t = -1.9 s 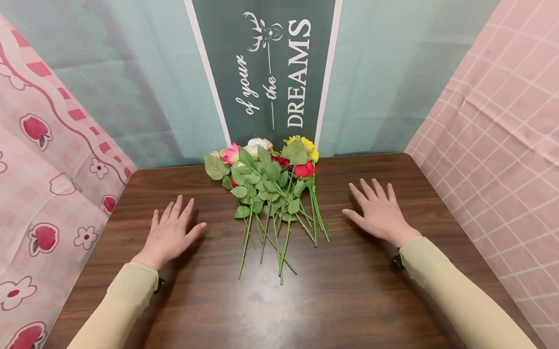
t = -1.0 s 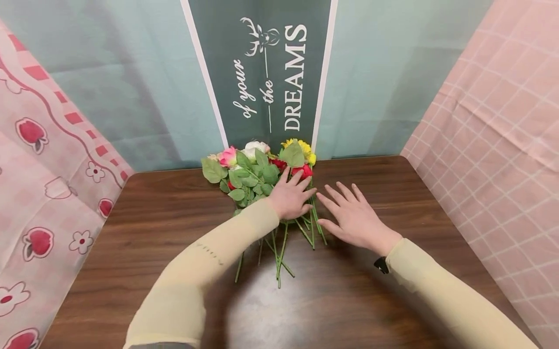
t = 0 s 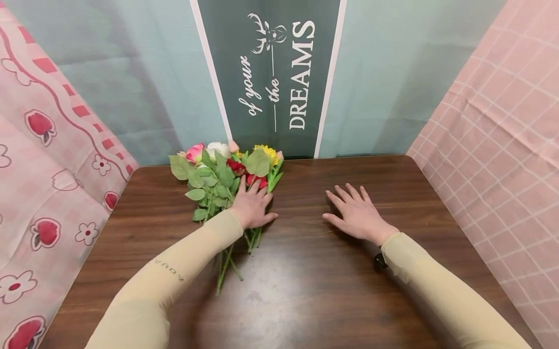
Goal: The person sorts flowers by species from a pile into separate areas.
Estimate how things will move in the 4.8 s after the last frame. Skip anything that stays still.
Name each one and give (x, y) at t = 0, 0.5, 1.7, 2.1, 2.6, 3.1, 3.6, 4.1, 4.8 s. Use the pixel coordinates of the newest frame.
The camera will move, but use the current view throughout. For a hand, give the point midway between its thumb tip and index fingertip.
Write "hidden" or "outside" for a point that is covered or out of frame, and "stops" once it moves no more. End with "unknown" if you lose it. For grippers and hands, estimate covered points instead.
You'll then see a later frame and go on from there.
pile of mixed flowers: (227, 189) (180, 188) (152, 196) stops
yellow sunflower: (258, 165) (215, 174) (186, 174) (185, 175) (188, 181) (226, 171) (273, 167) (270, 166) (289, 171)
white rose: (218, 165) (176, 168) (140, 177) stops
pink rose: (199, 165) (164, 160) (125, 164) stops
dark red sunflower: (235, 172) (189, 174) (151, 180) stops
left hand: (280, 206) (232, 209) (206, 205) (172, 202) (178, 206) (230, 193) (285, 185) (285, 187) (301, 194)
right hand: (332, 205) (327, 208) (327, 209) (327, 210) (326, 210) (322, 205) (302, 210) (295, 221) (316, 215)

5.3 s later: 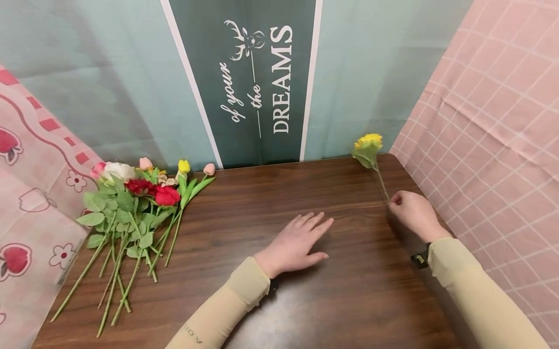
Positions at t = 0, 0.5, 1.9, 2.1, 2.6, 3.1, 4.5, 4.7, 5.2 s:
yellow sunflower: (377, 170) (388, 176) stops
white rose: (124, 198) (124, 198) (124, 198) (126, 202) (126, 202) (117, 189) (284, 181) (287, 183) (301, 182)
right hand: (398, 206) (411, 208) (278, 222) (241, 236) (225, 249) (238, 242) (297, 236) (301, 235) (316, 226)

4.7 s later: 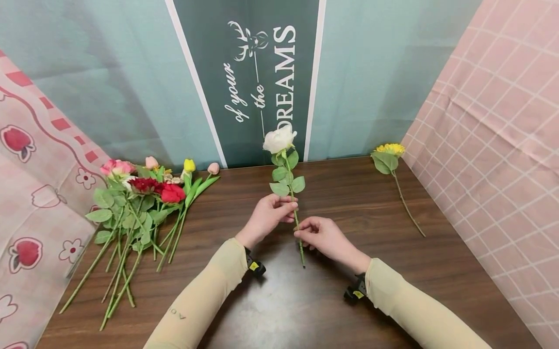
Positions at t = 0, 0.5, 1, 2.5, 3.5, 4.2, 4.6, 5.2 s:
white rose: (288, 182) (302, 182) (326, 184) (327, 191) stops
pink rose: (128, 196) (128, 196) (128, 196) (128, 196) (128, 196) (124, 199) (119, 196) (184, 184)
left hand: (302, 204) (313, 205) (321, 225) (316, 233) (166, 208) (132, 214) (130, 211) (190, 199)
right hand: (301, 235) (317, 227) (341, 221) (341, 218) (275, 228) (236, 253) (245, 250) (262, 238)

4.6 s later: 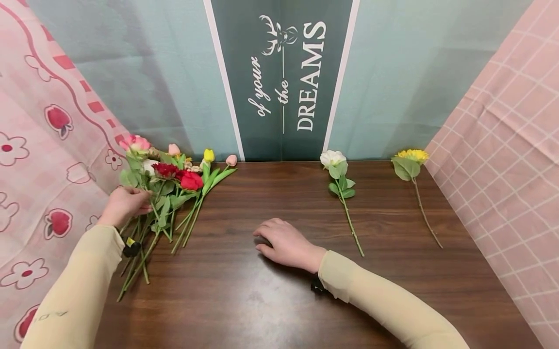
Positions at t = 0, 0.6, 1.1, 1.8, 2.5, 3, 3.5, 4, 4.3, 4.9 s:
pink rose: (144, 180) (206, 174) (288, 176) (309, 179) (333, 188) (332, 191) stops
left hand: (152, 196) (210, 189) (295, 197) (315, 197) (317, 217) (317, 230) (286, 215) (186, 196) (153, 204) (156, 207)
right hand: (259, 243) (276, 233) (300, 228) (319, 234) (349, 226) (352, 225) (343, 220) (297, 223) (252, 240) (231, 252)

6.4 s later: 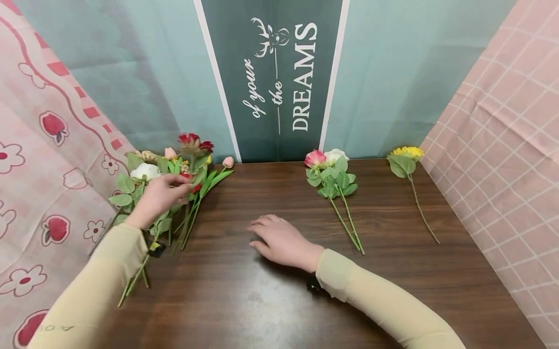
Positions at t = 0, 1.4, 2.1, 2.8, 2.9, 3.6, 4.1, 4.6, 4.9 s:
dark red sunflower: (191, 174) (356, 174) (403, 186) (398, 188) (394, 190) stops
left hand: (195, 184) (340, 211) (370, 247) (360, 244) (353, 239) (251, 199) (142, 205) (135, 218) (134, 218)
right hand: (253, 238) (371, 207) (421, 210) (418, 205) (413, 199) (324, 215) (251, 248) (227, 254) (233, 252)

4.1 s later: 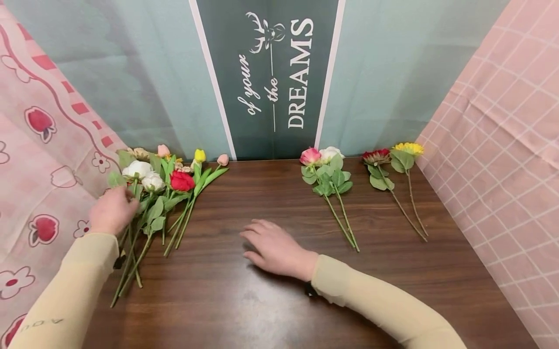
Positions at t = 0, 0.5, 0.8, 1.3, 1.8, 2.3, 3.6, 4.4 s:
large white rose: (128, 193) (126, 197) (125, 198) (127, 185) (197, 174) (273, 183) (284, 188) (290, 192)
left hand: (134, 203) (127, 216) (126, 215) (128, 197) (203, 184) (277, 182) (288, 189) (296, 192)
right hand: (246, 246) (221, 252) (227, 250) (234, 245) (252, 233) (289, 218) (292, 232) (301, 228)

